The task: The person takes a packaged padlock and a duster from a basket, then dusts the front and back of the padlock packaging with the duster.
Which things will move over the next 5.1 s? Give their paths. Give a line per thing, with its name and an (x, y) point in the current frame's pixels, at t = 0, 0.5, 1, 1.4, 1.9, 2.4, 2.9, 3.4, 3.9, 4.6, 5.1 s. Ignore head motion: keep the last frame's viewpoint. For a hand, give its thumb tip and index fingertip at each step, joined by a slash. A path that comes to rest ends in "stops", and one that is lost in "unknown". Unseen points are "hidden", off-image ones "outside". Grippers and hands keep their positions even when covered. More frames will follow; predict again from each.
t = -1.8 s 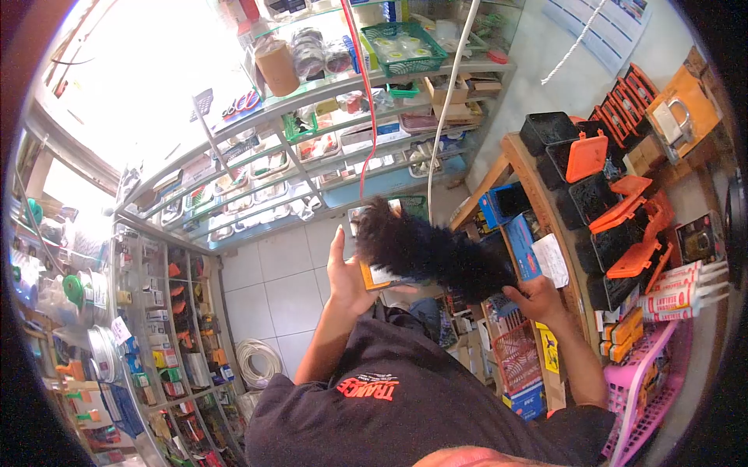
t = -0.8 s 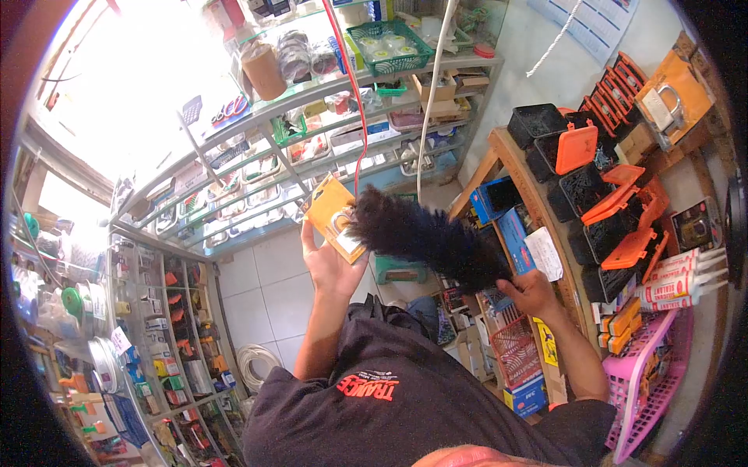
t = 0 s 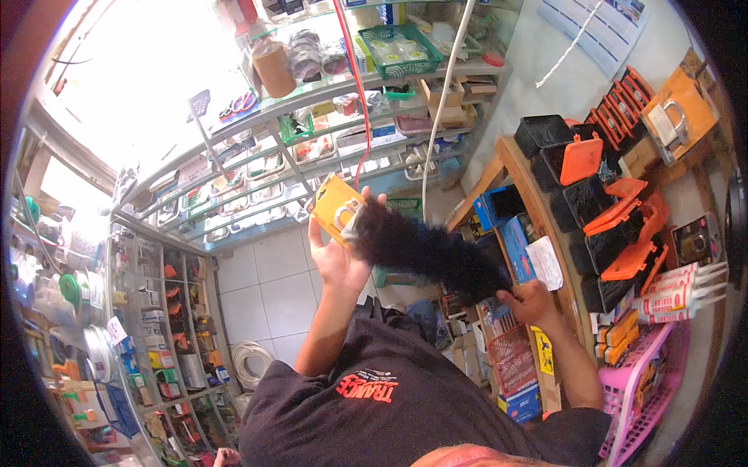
black and blue feather duster: (435, 255) (432, 255) (430, 257) (447, 237) (442, 244) (438, 251) (431, 259) (438, 246) (449, 241) (445, 248) (438, 256)
padlock in orange packaging: (341, 211) (343, 207) (345, 209) (364, 216) (369, 215) (366, 220) (371, 213) (368, 224) (365, 233) (350, 239) (351, 237)
left hand: (315, 217)/(348, 188) (315, 215)/(356, 187) (319, 215)/(361, 187) (331, 221)/(375, 196) (340, 221)/(386, 200) (337, 227)/(386, 208) (342, 225)/(390, 205) (340, 228)/(391, 213) (332, 229)/(378, 210) (319, 236)/(363, 214) (323, 238)/(369, 218)

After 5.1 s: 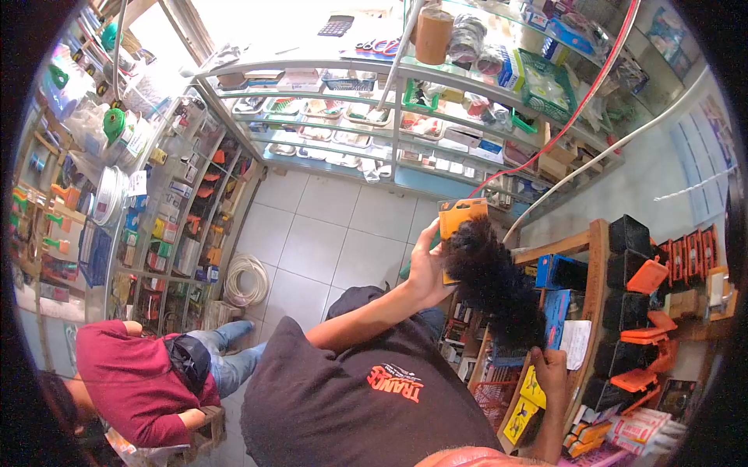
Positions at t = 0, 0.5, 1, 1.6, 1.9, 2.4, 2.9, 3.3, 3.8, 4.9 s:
black and blue feather duster: (500, 287) (493, 291) (499, 286) (492, 289) (509, 280) (509, 279) (511, 278) (495, 288) (502, 290) (471, 379)
padlock in orange packaging: (460, 231) (457, 238) (455, 245) (459, 236) (460, 248) (466, 251) (469, 252) (459, 244) (468, 243) (474, 347)
left hand: (438, 217)/(482, 224) (431, 224)/(475, 230) (430, 225)/(474, 231) (436, 225)/(479, 234) (439, 225)/(479, 235) (441, 224)/(484, 233) (441, 219)/(484, 237) (443, 218)/(482, 236) (453, 213)/(488, 232) (482, 322)/(489, 342)
right hand: (534, 347)/(540, 359) (530, 355)/(535, 365) (529, 356)/(534, 364) (532, 354)/(538, 361) (535, 350)/(540, 365) (535, 352)/(542, 366) (536, 350)/(541, 366) (532, 352)/(535, 362) (534, 353)/(535, 362) (420, 427)/(427, 417)

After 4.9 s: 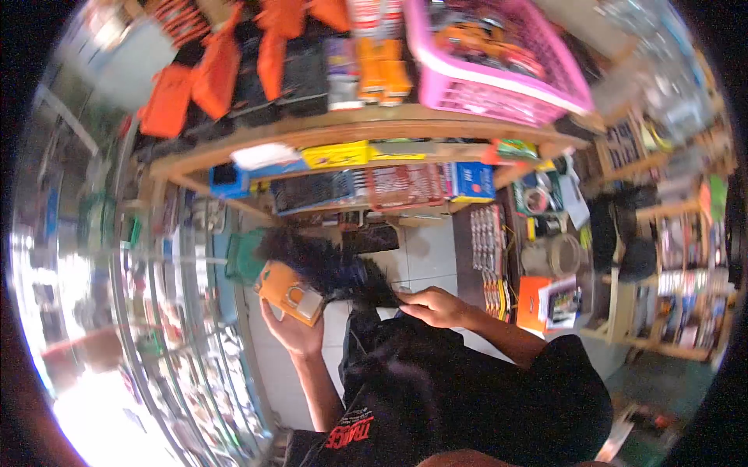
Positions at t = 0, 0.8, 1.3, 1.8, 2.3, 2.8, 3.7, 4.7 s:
black and blue feather duster: (333, 271) (414, 315) (322, 267) (360, 244) (345, 236) (381, 246) (430, 243) (401, 245)
padlock in orange packaging: (291, 293) (325, 285) (263, 239) (308, 204) (290, 209) (316, 213) (355, 207) (400, 203)
left hand: (260, 300)/(280, 277) (298, 273)/(320, 253) (248, 216)/(273, 200) (288, 189)/(314, 183) (277, 189)/(303, 172) (301, 176)/(337, 168) (351, 182)/(378, 185) (355, 184)/(401, 182)
right hand: (404, 310)/(395, 299) (428, 348)/(420, 333) (366, 325)/(360, 311) (391, 318)/(393, 330) (399, 295)/(416, 310) (419, 311)/(428, 328) (447, 324)/(450, 348) (419, 325)/(417, 314)

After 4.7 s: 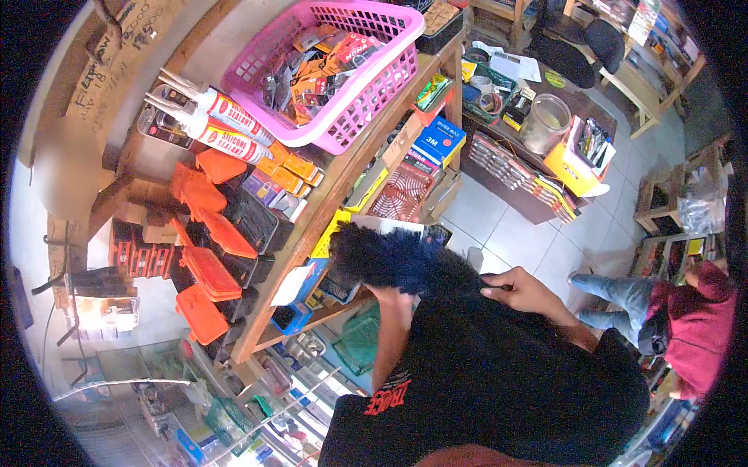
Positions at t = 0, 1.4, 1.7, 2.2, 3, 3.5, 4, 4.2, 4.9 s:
black and blue feather duster: (409, 262) (419, 246) (414, 270) (404, 279) (413, 28) (285, 77) stops
padlock in orange packaging: (389, 231) (382, 255) (389, 245) (388, 251) (368, 291) (360, 315) (208, 330) (138, 329) (108, 329)
left hand: (351, 252)/(376, 218) (352, 257)/(379, 231) (361, 255)/(383, 235) (355, 274)/(374, 251) (332, 307)/(362, 282) (326, 334)/(344, 323) (218, 402)/(191, 391) (162, 430)/(131, 419) (118, 431)/(96, 415)
right hand: (485, 290)/(479, 283) (482, 287)/(497, 294) (483, 290)/(502, 296) (472, 295)/(493, 300) (470, 171)/(464, 106) (246, 163)/(210, 123) (219, 412)/(198, 394) (144, 427)/(125, 407) (104, 408)/(108, 398)

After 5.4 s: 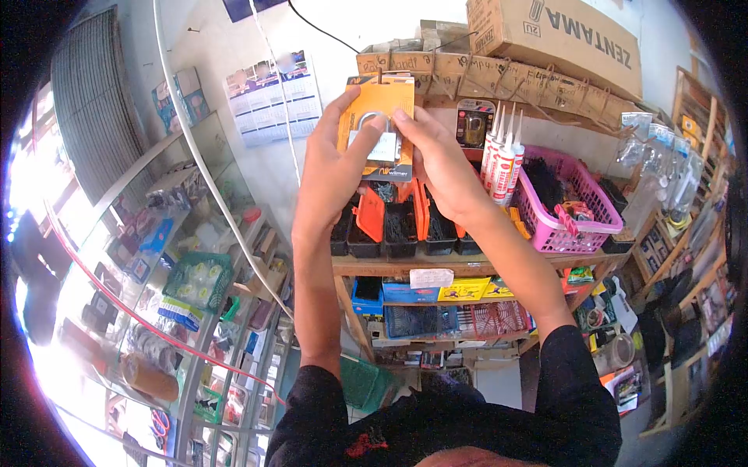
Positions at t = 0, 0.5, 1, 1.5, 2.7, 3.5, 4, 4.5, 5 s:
padlock in orange packaging: (379, 128) (383, 120) (369, 114) (360, 120) stops
padlock in orange packaging: hidden hidden hidden hidden (555, 208) (560, 215) (563, 206) (596, 223) (531, 339)
left hand: (378, 122)/(358, 97) (396, 123)/(371, 97) (406, 117)/(372, 95) (429, 144)/(377, 120) (441, 330)/(423, 326) (499, 337)/(484, 327) (500, 355)/(488, 343) (560, 325)/(557, 324) (530, 314)/(551, 311)
right hand: (401, 109)/(382, 118) (418, 150)/(419, 136) (558, 172)/(554, 162) (592, 183)/(591, 183) (564, 181)/(567, 172) (571, 207)/(571, 199) (576, 204)/(577, 196) (623, 227)/(617, 208) (555, 337)/(553, 324)

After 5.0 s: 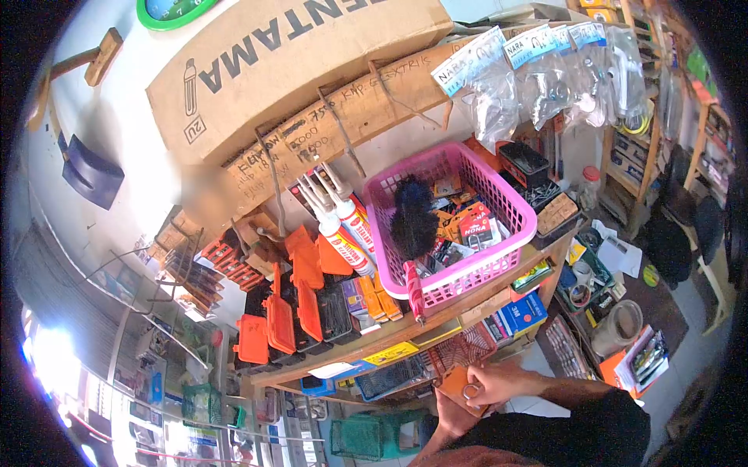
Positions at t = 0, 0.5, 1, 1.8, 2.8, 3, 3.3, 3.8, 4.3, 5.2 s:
black and blue feather duster: (413, 224) (413, 224) (405, 225) (510, 284) (418, 452) (440, 446) (462, 459) (482, 456) (478, 458) (429, 452)
padlock in orange packaging: (466, 391) (460, 403) (454, 414) (405, 417) (406, 430) (414, 440) (427, 454) outside outside outside
left hand: (438, 381)/(469, 367) (434, 394)/(473, 381) (427, 404)/(458, 393) (380, 408)/(409, 401) (387, 438)/(412, 428) (371, 440)/(389, 428) (394, 460)/(416, 447) outside outside (376, 463)/(391, 458)
right hand: (469, 405)/(475, 380) (448, 337)/(434, 329) (402, 291)/(378, 307) (419, 409)/(416, 403) outside outside outside outside outside outside

